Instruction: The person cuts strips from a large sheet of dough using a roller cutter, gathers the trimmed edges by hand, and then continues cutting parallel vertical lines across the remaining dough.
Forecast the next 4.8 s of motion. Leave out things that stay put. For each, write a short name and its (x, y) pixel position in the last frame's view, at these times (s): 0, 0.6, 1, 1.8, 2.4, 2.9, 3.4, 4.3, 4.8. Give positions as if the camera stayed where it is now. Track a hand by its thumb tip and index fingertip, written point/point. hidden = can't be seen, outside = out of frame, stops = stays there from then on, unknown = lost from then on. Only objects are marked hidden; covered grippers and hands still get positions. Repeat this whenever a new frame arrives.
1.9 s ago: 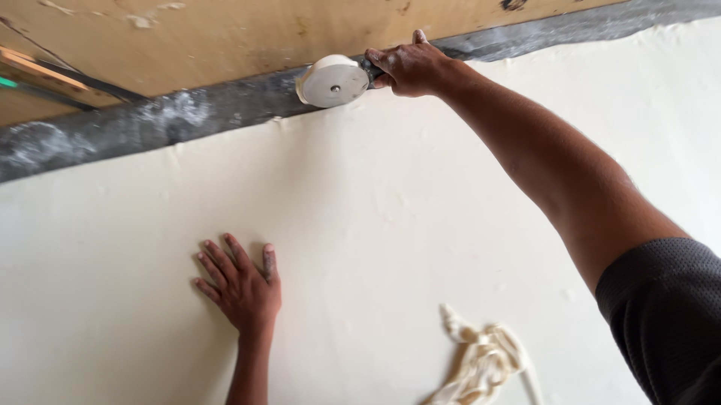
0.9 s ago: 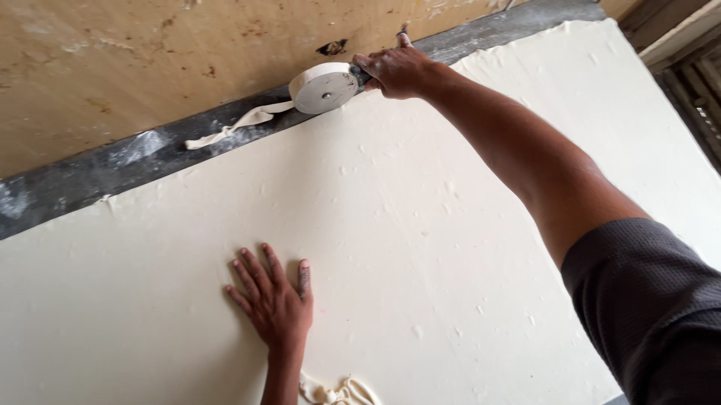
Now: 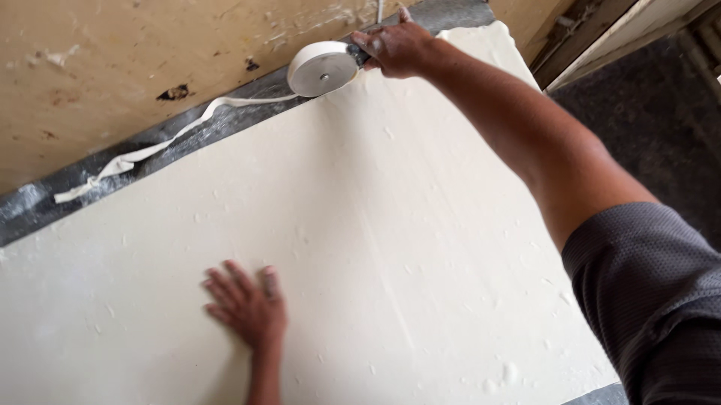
roller cutter with steel wheel and black handle: (333, 70) (467, 16) (478, 29) (483, 310) (494, 333) outside outside outside outside
long thin dough strip: (225, 101) (225, 101) (225, 101) (336, 87) (259, 354) outside outside (138, 305) (197, 347)
left hand: (269, 271)/(224, 263) (347, 251)/(306, 236) (346, 250)/(305, 236) (375, 71)/(368, 68) (271, 381)/(260, 373) outside outside (132, 331)/(120, 336) outside/(165, 402)
right hand: (365, 67)/(351, 35) (495, 45)/(478, 21) (528, 21)/(508, 0) (506, 297)/(503, 281) (519, 344)/(531, 328) outside outside outside outside

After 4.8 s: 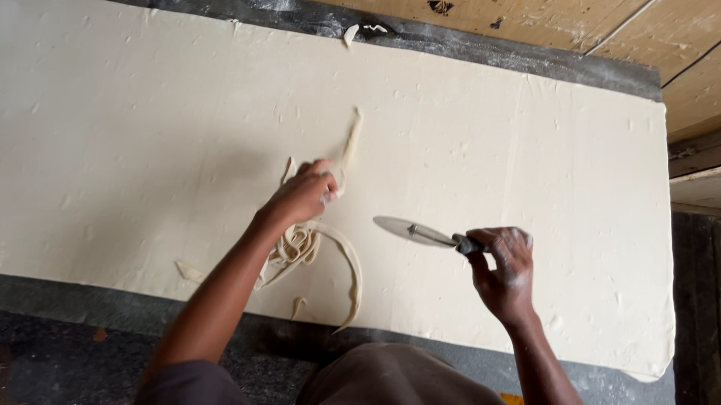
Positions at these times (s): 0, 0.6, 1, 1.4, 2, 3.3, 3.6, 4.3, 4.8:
roller cutter with steel wheel and black handle: (431, 236) (454, 286) (458, 278) (452, 235) (458, 236) (444, 321) (438, 334) (423, 329) (437, 321)
bunch of dough trimmings: (293, 246) (293, 246) (293, 246) (293, 246) (293, 246) (287, 213) (285, 210) (296, 225) (323, 223)
long thin dough strip: (340, 180) (310, 224) (340, 240) (340, 240) (340, 240) hidden hidden hidden hidden
left hand: (320, 199)/(326, 192) (309, 216)/(304, 212) (346, 153)/(344, 150) (355, 67)/(345, 61) (351, 66)/(353, 58) (296, 230)/(286, 208) (293, 189)/(283, 197) (308, 216)/(284, 194) (339, 220)/(327, 212)
right hand: (464, 247)/(468, 238) (480, 308)/(495, 302) (479, 301)/(494, 291) (470, 254)/(483, 243) (473, 256)/(487, 245) (464, 348)/(479, 343) (458, 360)/(473, 355) (449, 351)/(463, 343) (462, 345)/(475, 339)

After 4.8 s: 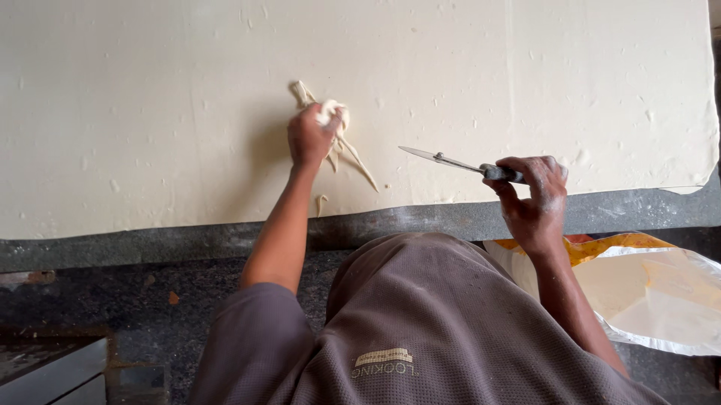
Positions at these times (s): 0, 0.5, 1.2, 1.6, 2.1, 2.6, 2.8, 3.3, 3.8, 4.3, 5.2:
roller cutter with steel wheel and black handle: (458, 163) (460, 157) (452, 159) (464, 158) (448, 171) (461, 164) (386, 163) (254, 217) (259, 229) (247, 241) (275, 278)
bunch of dough trimmings: (328, 119) (331, 115) (349, 109) (347, 154) (344, 160) (367, 133) (355, 133) (350, 148) (350, 161) (350, 164) (368, 130)
left hand: (343, 111)/(329, 107) (337, 117)/(313, 76) (356, 105)/(339, 97) (350, 175)/(335, 163) (345, 169)/(328, 155) (351, 155)/(337, 141) (378, 172)/(381, 146) (235, 226)/(249, 219) (239, 239)/(247, 228) (229, 250)/(236, 240) (257, 290)/(259, 277)
right hand: (489, 180)/(500, 167) (487, 171)/(502, 158) (480, 174)/(491, 161) (487, 176)/(502, 167) (474, 184)/(486, 170) (481, 183)/(492, 169) (416, 180)/(422, 167) (346, 182)/(332, 121) (333, 204)/(329, 161) (335, 200)/(326, 168) (366, 120)/(357, 115)

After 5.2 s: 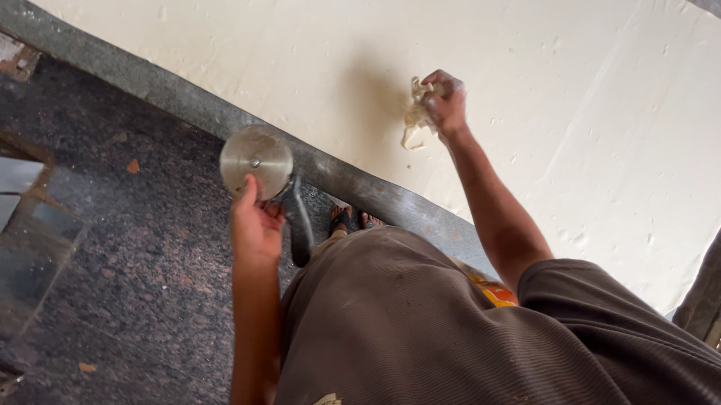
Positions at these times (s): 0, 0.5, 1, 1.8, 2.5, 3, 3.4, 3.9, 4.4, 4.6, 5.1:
roller cutter with steel wheel and black handle: (267, 180) (264, 203) (255, 194) (165, 195) (177, 160) (219, 157) (240, 159) (225, 148) (121, 166) (71, 191) outside
bunch of dough trimmings: (420, 109) (403, 126) (408, 137) (429, 109) (408, 133) (387, 144) (379, 142) (416, 138) (357, 93) (297, 63) (198, 42)
left hand: (247, 179)/(251, 172) (246, 207)/(247, 198) (234, 195)/(240, 187) (141, 198)/(155, 191) (152, 161)/(166, 155) (196, 156)/(205, 152) (219, 157)/(225, 154) (202, 146)/(210, 140) (92, 166)/(116, 161) (40, 193)/(68, 187) outside
right hand: (426, 98)/(421, 88) (411, 164)/(391, 121) (407, 165)/(393, 137) (396, 100)/(401, 86) (372, 149)/(369, 129) (365, 152)/(364, 139) (363, 148)/(362, 136) (402, 119)/(399, 113) (273, 62)/(271, 66) (170, 38)/(168, 48) outside

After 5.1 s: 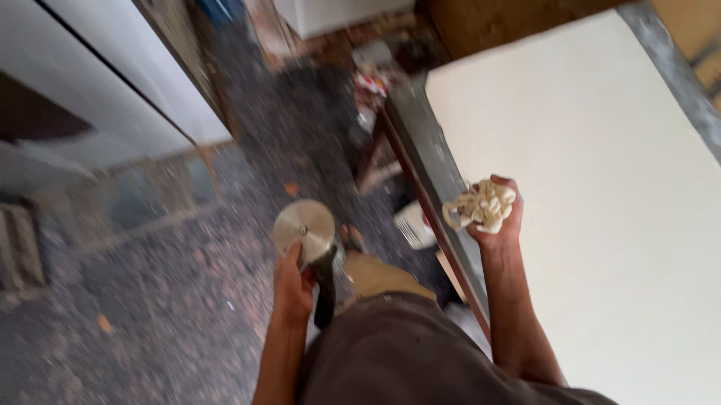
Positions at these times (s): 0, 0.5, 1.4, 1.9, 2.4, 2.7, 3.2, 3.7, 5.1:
roller cutter with steel wheel and black handle: (310, 246) (254, 112) outside outside outside outside outside outside (503, 78)
bunch of dough trimmings: (482, 206) (391, 120) (328, 29) outside outside outside outside outside hidden
left hand: (295, 244)/(299, 236) (239, 106)/(243, 109) outside outside outside outside outside outside (520, 25)/(489, 37)
right hand: (500, 177)/(496, 188) (397, 8)/(385, 17) outside outside outside outside outside outside (473, 113)/(470, 122)

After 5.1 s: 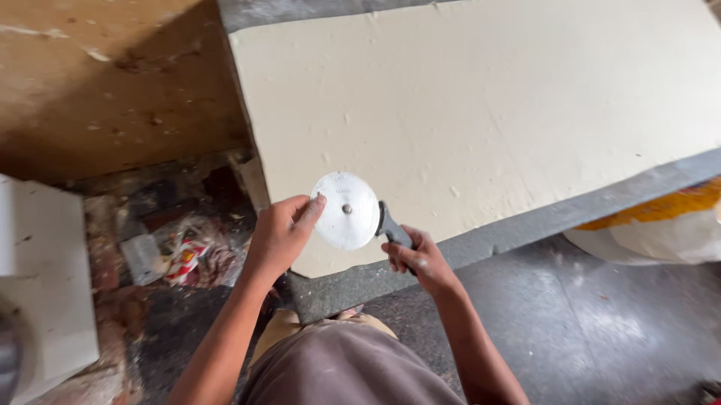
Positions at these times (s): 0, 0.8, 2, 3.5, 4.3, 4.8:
roller cutter with steel wheel and black handle: (359, 217) (331, 134) (267, 15) (303, 113) (331, 201) (370, 293)
left hand: (323, 200)/(311, 225) (290, 241)/(275, 229) (284, 223)/(274, 234) (279, 241)/(271, 240) (282, 235)/(272, 225) (281, 228)/(274, 229)
right hand: (383, 250)/(386, 251) (338, 164)/(337, 176) (269, 35)/(284, 41) (305, 139)/(319, 140) (334, 237)/(350, 233) (372, 324)/(386, 329)

